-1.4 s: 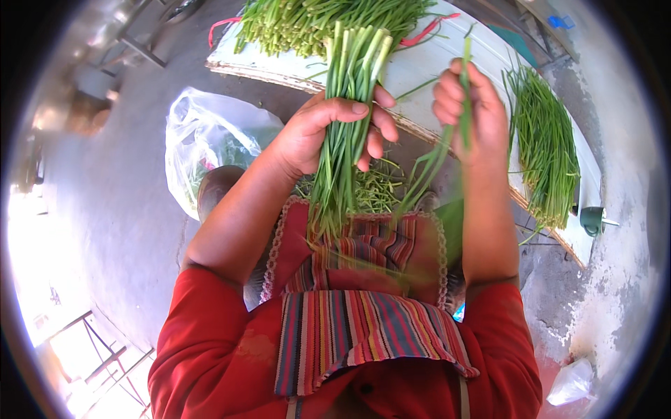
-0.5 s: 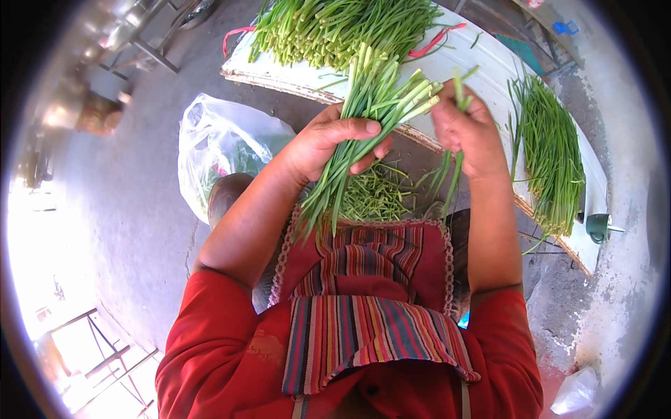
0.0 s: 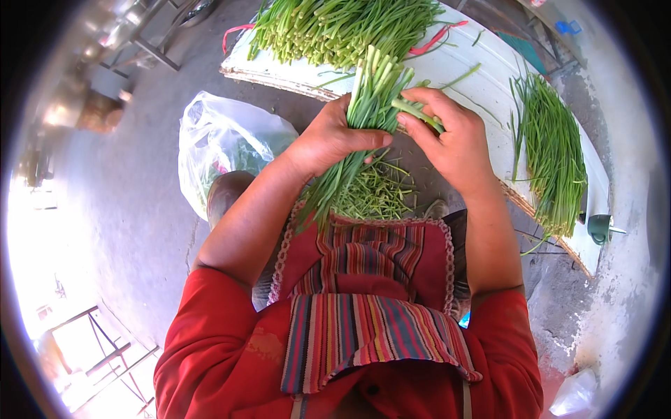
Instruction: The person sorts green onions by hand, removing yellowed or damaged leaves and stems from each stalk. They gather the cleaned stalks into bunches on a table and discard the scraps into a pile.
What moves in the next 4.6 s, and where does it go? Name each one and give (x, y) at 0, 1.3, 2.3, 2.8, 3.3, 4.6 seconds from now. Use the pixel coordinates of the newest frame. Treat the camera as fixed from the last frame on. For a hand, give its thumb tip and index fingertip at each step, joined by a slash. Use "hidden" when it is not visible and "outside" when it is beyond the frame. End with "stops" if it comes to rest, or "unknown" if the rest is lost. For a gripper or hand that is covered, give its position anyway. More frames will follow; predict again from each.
bunch of green onions: (362, 126) (350, 131) (351, 132) (322, 122) (382, 141) (364, 134)
bunch of green onions: (432, 124) (455, 140) (447, 141) (463, 128) (445, 129) (438, 144)
left hand: (389, 140)/(389, 117) (364, 100)/(383, 102) (362, 101)/(381, 95) (308, 77)/(336, 71) (406, 124)/(402, 112) (398, 129)/(397, 111)
right hand: (407, 120)/(411, 101) (475, 76)/(448, 71) (456, 82)/(440, 79) (490, 76)/(476, 76) (459, 67)/(451, 70) (420, 85)/(418, 91)

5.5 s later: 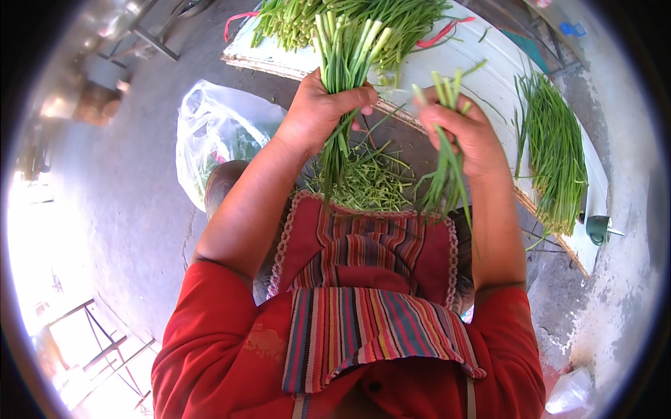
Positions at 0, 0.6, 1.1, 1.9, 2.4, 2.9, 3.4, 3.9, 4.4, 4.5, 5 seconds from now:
bunch of green onions: (341, 100) (371, 123) (348, 113) (367, 116) (356, 113) (365, 118) (370, 118) (349, 115) (351, 108) (351, 110) (346, 105)
bunch of green onions: (448, 145) (442, 133) (449, 126) (436, 143) (445, 140) (434, 143) (441, 138) (482, 124) (462, 135) (462, 135) (468, 131)
left hand: (371, 93)/(372, 87) (397, 100)/(404, 101) (376, 87)/(379, 89) (406, 120)/(402, 108) (388, 119)/(389, 111) (395, 126)/(398, 112) (400, 115)/(403, 110) (372, 89)/(384, 91) (377, 90)/(382, 88) (376, 90)/(381, 86) (365, 78)/(368, 78)
right hand: (434, 104)/(426, 102) (434, 79)/(431, 85) (461, 72)/(441, 70) (415, 97)/(406, 97) (427, 99)/(429, 102) (417, 99)/(418, 109) (420, 87)/(419, 90) (504, 75)/(501, 86) (450, 85)/(451, 94) (461, 81)/(461, 88) (445, 102)/(446, 95)

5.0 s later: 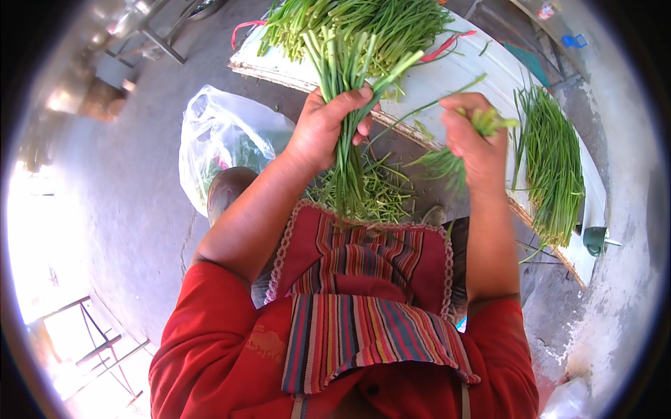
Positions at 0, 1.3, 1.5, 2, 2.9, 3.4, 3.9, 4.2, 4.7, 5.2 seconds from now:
bunch of green onions: (347, 117) (339, 124) (335, 123) (368, 136) (361, 129) (360, 128) (355, 123) (351, 124) (371, 129) (362, 125)
bunch of green onions: (463, 145) (461, 148) (475, 144) (434, 154) (443, 152) (435, 160) (444, 165) (454, 149) (467, 153) (440, 157)
left hand: (365, 91)/(369, 92) (346, 79)/(360, 94) (335, 76)/(351, 86) (372, 99)/(410, 128) (364, 99)/(392, 116) (364, 99)/(390, 113) (362, 101)/(382, 117) (353, 91)/(380, 114) (381, 104)/(400, 118) (395, 126)/(390, 121)
right hand: (442, 116)/(444, 110) (514, 91)/(501, 99) (522, 92)/(508, 97) (419, 98)/(417, 106) (425, 107)/(433, 95) (421, 104)/(420, 115) (453, 106)/(457, 127) (454, 103)/(448, 117) (500, 87)/(493, 99) (421, 118)/(420, 120)

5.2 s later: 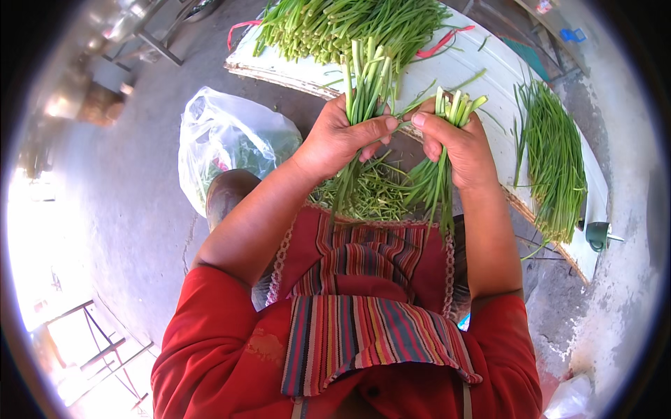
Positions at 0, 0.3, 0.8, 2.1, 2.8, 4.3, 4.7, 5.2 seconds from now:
bunch of green onions: (361, 124) (351, 116) (369, 123) (368, 125) (375, 128) (355, 127) (354, 120) (354, 114)
bunch of green onions: (440, 155) (466, 146) (429, 127) (432, 140) (432, 150) (434, 151) (450, 136) (457, 137)
left hand: (394, 124)/(389, 119) (384, 114)/(379, 110) (396, 133)/(396, 127) (393, 112)/(397, 121) (403, 133)/(406, 138) (373, 97)/(386, 106) (384, 110)/(384, 107) (385, 116)/(385, 108)
right hand: (420, 116)/(419, 118) (478, 93)/(480, 86) (396, 119)/(408, 102) (451, 88)/(434, 95) (413, 110)/(415, 114) (440, 93)/(422, 91) (430, 97)/(435, 94) (449, 89)/(453, 95)

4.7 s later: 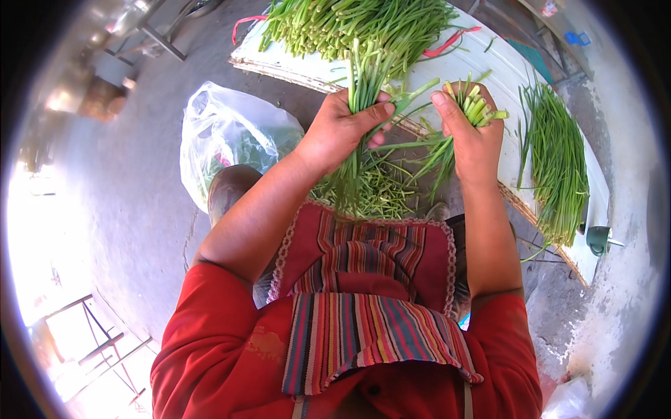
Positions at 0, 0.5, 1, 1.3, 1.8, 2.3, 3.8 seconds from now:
bunch of green onions: (456, 136) (463, 138) (438, 141) (461, 139) (460, 141) (447, 137) (442, 143)
left hand: (391, 108)/(391, 105) (392, 114)/(392, 106) (393, 110)/(389, 103) (387, 106)/(390, 102) (387, 106)/(388, 102) (388, 101)/(405, 113) (395, 134)/(397, 131)
right hand: (437, 97)/(443, 94) (456, 90)/(459, 95) (418, 100)/(421, 104) (472, 85)/(472, 96) (472, 86)/(473, 98) (477, 81)/(468, 93) (486, 76)/(466, 83)

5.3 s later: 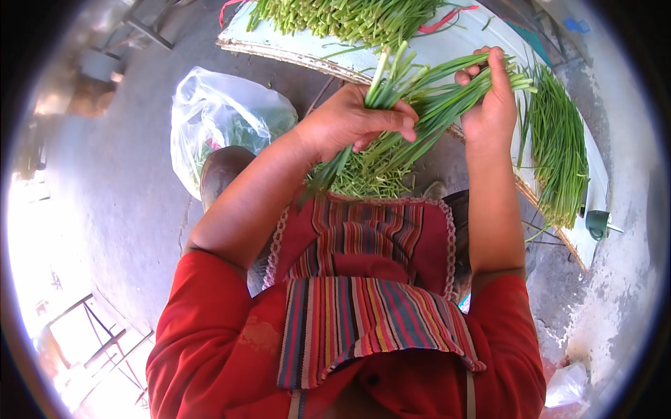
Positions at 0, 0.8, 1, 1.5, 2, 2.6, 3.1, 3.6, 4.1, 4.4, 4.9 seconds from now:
bunch of green onions: (369, 113) (368, 113) (353, 109) (353, 100) (358, 102) (343, 99) (355, 100) (328, 91) (371, 110) (349, 107) (359, 98)
bunch of green onions: (449, 105) (429, 129) (434, 128) (444, 127) (430, 131) (439, 135) (429, 133) (447, 141) (442, 134) (474, 106) (427, 129)
left hand: (404, 122)/(410, 119) (389, 102)/(401, 102) (378, 76)/(398, 91) (389, 96)/(390, 89) (395, 99)/(393, 91) (368, 82)/(377, 89) (390, 105)/(389, 103) (355, 92)/(343, 100) (406, 111)/(409, 113) (385, 112)/(391, 113) (396, 85)/(401, 97)
right hand: (498, 52)/(486, 53) (417, 73)/(417, 82) (438, 67)/(422, 69) (444, 71)/(431, 63) (412, 78)/(416, 89) (426, 84)/(428, 95) (404, 93)/(407, 101) (451, 91)/(440, 94) (440, 84)/(428, 81) (529, 59)/(516, 55) (436, 65)/(436, 78)

